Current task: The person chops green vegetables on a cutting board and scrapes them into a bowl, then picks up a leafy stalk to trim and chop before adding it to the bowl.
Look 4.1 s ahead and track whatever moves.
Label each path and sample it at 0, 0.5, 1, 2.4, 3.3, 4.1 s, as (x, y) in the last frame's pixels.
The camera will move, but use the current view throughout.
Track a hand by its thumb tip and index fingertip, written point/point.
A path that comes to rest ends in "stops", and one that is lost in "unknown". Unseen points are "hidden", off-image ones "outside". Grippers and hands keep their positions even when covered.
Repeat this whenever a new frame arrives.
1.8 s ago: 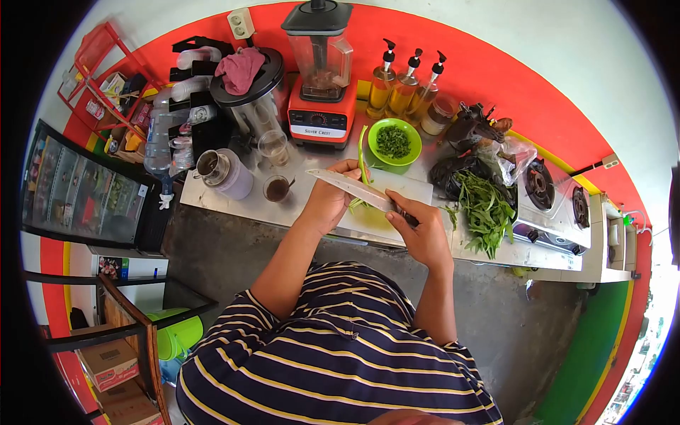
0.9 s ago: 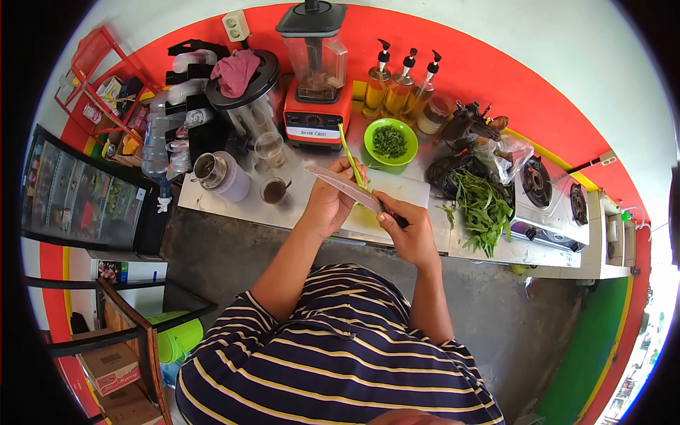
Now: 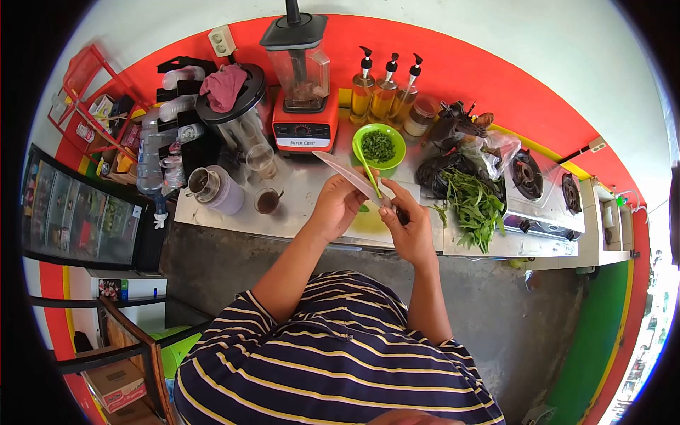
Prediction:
kitchen knife with dark handle: (360, 185) (357, 190) (347, 193) (342, 175) (331, 185) (396, 207)
leafy green stalk: (369, 174) (365, 180) (363, 185) (363, 185) (340, 200) (349, 197)
left hand: (361, 174)/(370, 171) (361, 169)/(365, 171) (361, 170)/(367, 177) (352, 174)/(361, 169) (336, 203)/(339, 207) (340, 205)/(339, 206)
right hand: (380, 207)/(385, 178) (379, 212)/(384, 183) (371, 212)/(375, 178) (361, 203)/(368, 170) (351, 222)/(358, 189) (399, 232)/(408, 214)

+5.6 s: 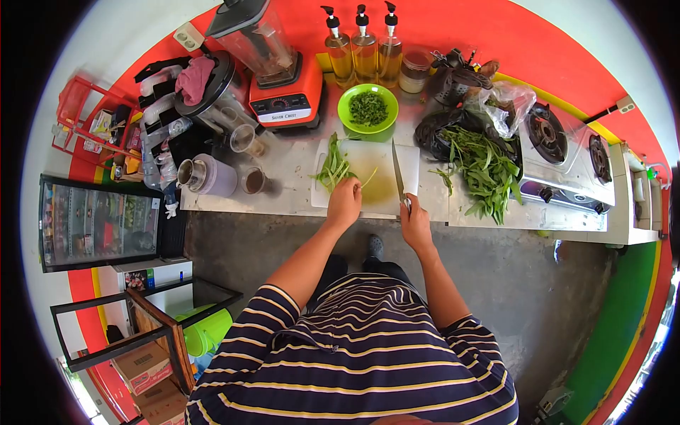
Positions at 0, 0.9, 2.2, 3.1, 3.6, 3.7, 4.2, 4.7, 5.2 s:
kitchen knife with dark handle: (399, 178) (396, 176) (389, 176) (388, 177) (386, 177) stops
green stem piece: (368, 180) (384, 180) stops
left hand: (357, 186)/(358, 182) (379, 181)/(386, 178) (382, 178)/(386, 177) (380, 176)/(384, 175) (374, 181)/(376, 179) stops
right hand: (403, 203)/(407, 193) (397, 198)/(405, 205) (397, 198)/(401, 199) (388, 199)/(398, 201) (386, 202)/(396, 203) (386, 203)/(395, 204) (386, 197)/(397, 198) (388, 203)/(392, 200) (383, 201)/(392, 202)

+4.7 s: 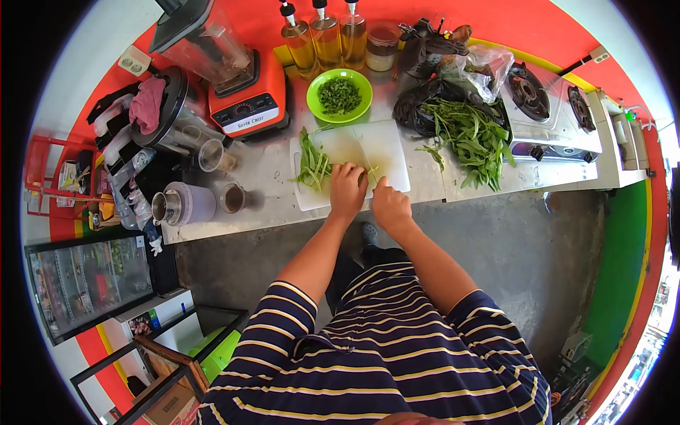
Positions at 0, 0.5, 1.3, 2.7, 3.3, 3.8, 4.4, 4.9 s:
kitchen knife with dark handle: (368, 165) (368, 165) (365, 168) (361, 173) (355, 165) (353, 170) stops
green stem piece: (370, 171) (371, 170) (370, 172) (366, 172) (361, 175) stops
left hand: (365, 173)/(364, 168) (364, 174)/(365, 168) (363, 175)/(362, 168) (356, 178)/(357, 175) (346, 175)/(351, 173) stops
right hand: (380, 191)/(384, 187) (375, 190)/(385, 190) (372, 192)/(383, 191) (364, 195)/(376, 193) (364, 191)/(370, 185) (363, 201)/(370, 189) stops

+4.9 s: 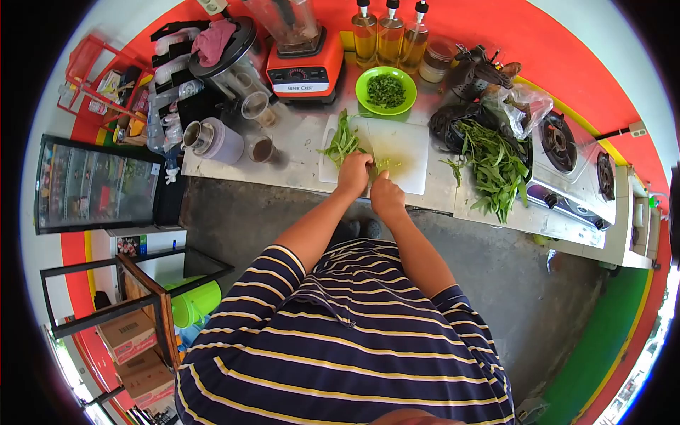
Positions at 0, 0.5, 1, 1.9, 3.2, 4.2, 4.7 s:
kitchen knife with dark handle: (375, 159) (373, 154) (371, 155) (370, 157) (369, 161) (382, 179) (385, 179)
left hand: (366, 162)/(370, 161) (367, 164)/(369, 162) (366, 165)/(368, 162) (363, 166)/(364, 164) (365, 164)/(365, 161) (340, 163)/(334, 157) (341, 161)/(336, 158)
right hand: (378, 187)/(385, 180) (375, 182)/(383, 176) (373, 184)/(382, 181) (370, 180)/(382, 179) (374, 190)/(380, 186) (391, 198)/(400, 200) (396, 204)/(403, 209)

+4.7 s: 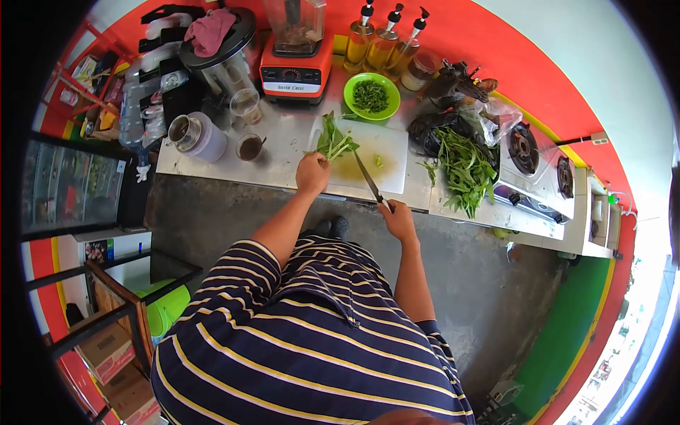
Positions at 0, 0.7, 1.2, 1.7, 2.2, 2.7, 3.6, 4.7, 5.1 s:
kitchen knife with dark handle: (370, 180) (391, 173) (385, 161) (381, 168) (380, 165) (377, 165) (375, 161) (373, 155) (370, 156)
green stem piece: hidden (355, 164) (373, 161) (375, 162) (374, 163) (373, 166) (366, 168) stops
left hand: (328, 161)/(323, 159) (350, 167)/(348, 162) (370, 165)/(374, 158) (367, 168)/(374, 162) (368, 168)/(374, 163) (367, 167)/(372, 162) (364, 168)/(366, 163) stops
right hand: (380, 202)/(385, 207) (394, 195)/(398, 197) (382, 183)/(389, 186) (376, 192)/(385, 197) (372, 188)/(383, 191) (369, 192)/(378, 195) (366, 185)/(376, 188) (368, 177)/(379, 178) (366, 180)/(376, 179)

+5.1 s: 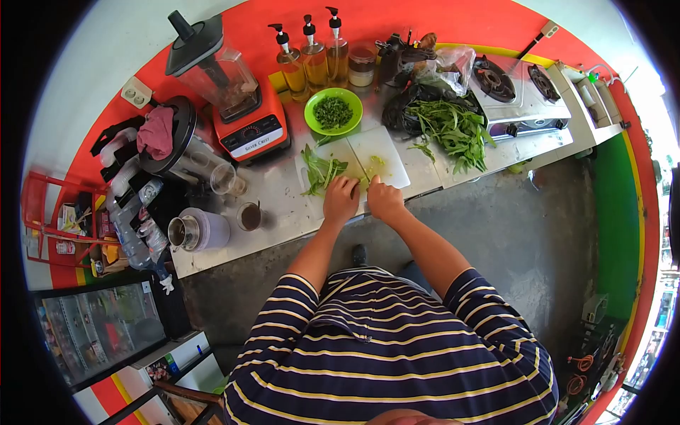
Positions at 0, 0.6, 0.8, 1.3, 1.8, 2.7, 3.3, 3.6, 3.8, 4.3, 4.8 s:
kitchen knife with dark handle: (361, 167) (359, 169) (357, 164) (359, 168) (357, 172) (356, 176) (358, 179) (359, 181) (354, 172) (368, 181) (392, 176)
left hand: (357, 183)/(357, 178) (355, 188)/(357, 179) (357, 186)/(357, 180) (357, 186)/(356, 181) (356, 187)/(355, 182) (357, 185)/(354, 184) (355, 183)/(354, 177) (355, 182)/(353, 176) (356, 182)/(353, 177) (341, 176)/(340, 171) (321, 180)/(322, 172)
right hand: (370, 190)/(379, 184) (371, 199)/(378, 192) (373, 191)/(379, 185) (375, 196)/(378, 187) (373, 200)/(375, 191) (375, 205)/(376, 194) (374, 204)/(376, 193) (377, 206)/(379, 196) (374, 200)/(375, 190) (393, 207)/(392, 193) (406, 208)/(409, 195)

